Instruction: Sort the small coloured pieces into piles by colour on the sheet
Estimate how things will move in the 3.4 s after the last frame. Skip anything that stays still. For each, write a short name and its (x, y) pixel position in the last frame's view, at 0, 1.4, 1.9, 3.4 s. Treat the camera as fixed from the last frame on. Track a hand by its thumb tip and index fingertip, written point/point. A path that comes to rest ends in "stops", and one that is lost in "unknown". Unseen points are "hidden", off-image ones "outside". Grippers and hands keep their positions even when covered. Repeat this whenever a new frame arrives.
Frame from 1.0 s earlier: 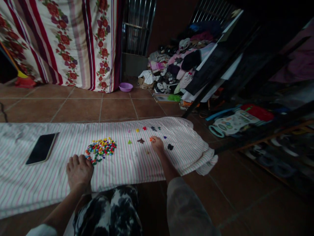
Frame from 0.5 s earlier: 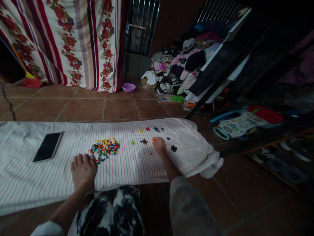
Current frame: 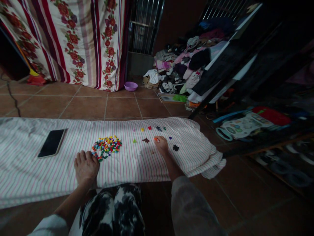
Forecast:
left hand: (93, 157)/(91, 154) (98, 170)/(92, 159) (105, 174)/(92, 158) (104, 176)/(96, 158)
right hand: (155, 140)/(153, 138) (104, 161)/(99, 156) (105, 164)/(99, 161) (96, 149)/(93, 149)

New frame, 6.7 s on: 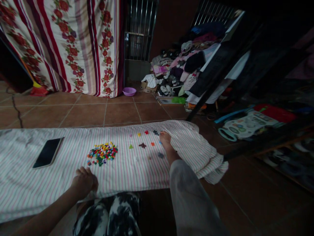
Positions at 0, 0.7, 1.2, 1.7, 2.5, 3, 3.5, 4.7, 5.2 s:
left hand: (94, 183)/(88, 175) (89, 178)/(88, 170) (88, 178)/(87, 170) (90, 178)/(86, 169) (90, 179)/(88, 171) (91, 179)/(88, 170) (90, 181)/(88, 169) stops

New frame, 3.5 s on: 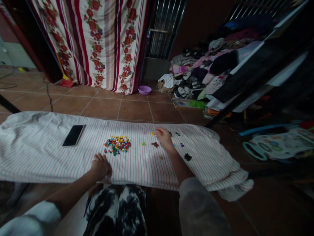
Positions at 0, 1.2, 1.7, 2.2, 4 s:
small green piece: hidden (129, 149) (130, 149) (162, 137) (179, 136)
right hand: (157, 132)/(155, 130) (130, 150)/(128, 148) (131, 151)/(129, 148) (162, 139)/(160, 136) (180, 138)/(179, 135)

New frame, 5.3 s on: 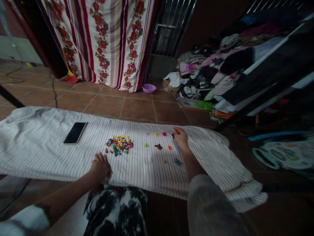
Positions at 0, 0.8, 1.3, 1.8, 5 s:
right hand: (175, 132)/(172, 128) (130, 154)/(126, 153) stops

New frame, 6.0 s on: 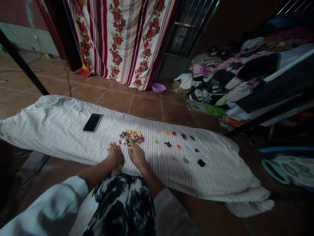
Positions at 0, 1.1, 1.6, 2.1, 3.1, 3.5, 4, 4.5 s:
small green piece: (129, 146) (177, 141) (196, 140) (194, 139) hidden hidden hidden hidden
right hand: (129, 149)/(127, 146) (177, 143)/(175, 141) (199, 142)/(196, 138) (196, 143)/(192, 137) (190, 135)/(187, 131) (143, 143)/(139, 141) (121, 144)/(120, 143) (121, 144)/(121, 144)

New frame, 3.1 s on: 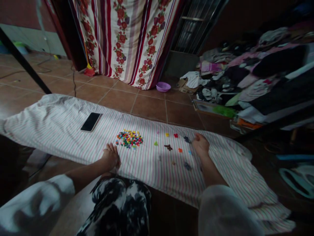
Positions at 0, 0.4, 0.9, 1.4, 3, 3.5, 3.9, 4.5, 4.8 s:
small dark grey piece: hidden hidden hidden (117, 142) (191, 139) (189, 140) (187, 139) hidden hidden
right hand: (194, 138)/(191, 133) (141, 145)/(137, 142) (118, 145)/(117, 144) (117, 145)/(118, 144) (192, 141)/(189, 139) (192, 142)/(187, 140) (185, 145)/(180, 142) (172, 137)/(168, 134) (138, 142)/(133, 140)

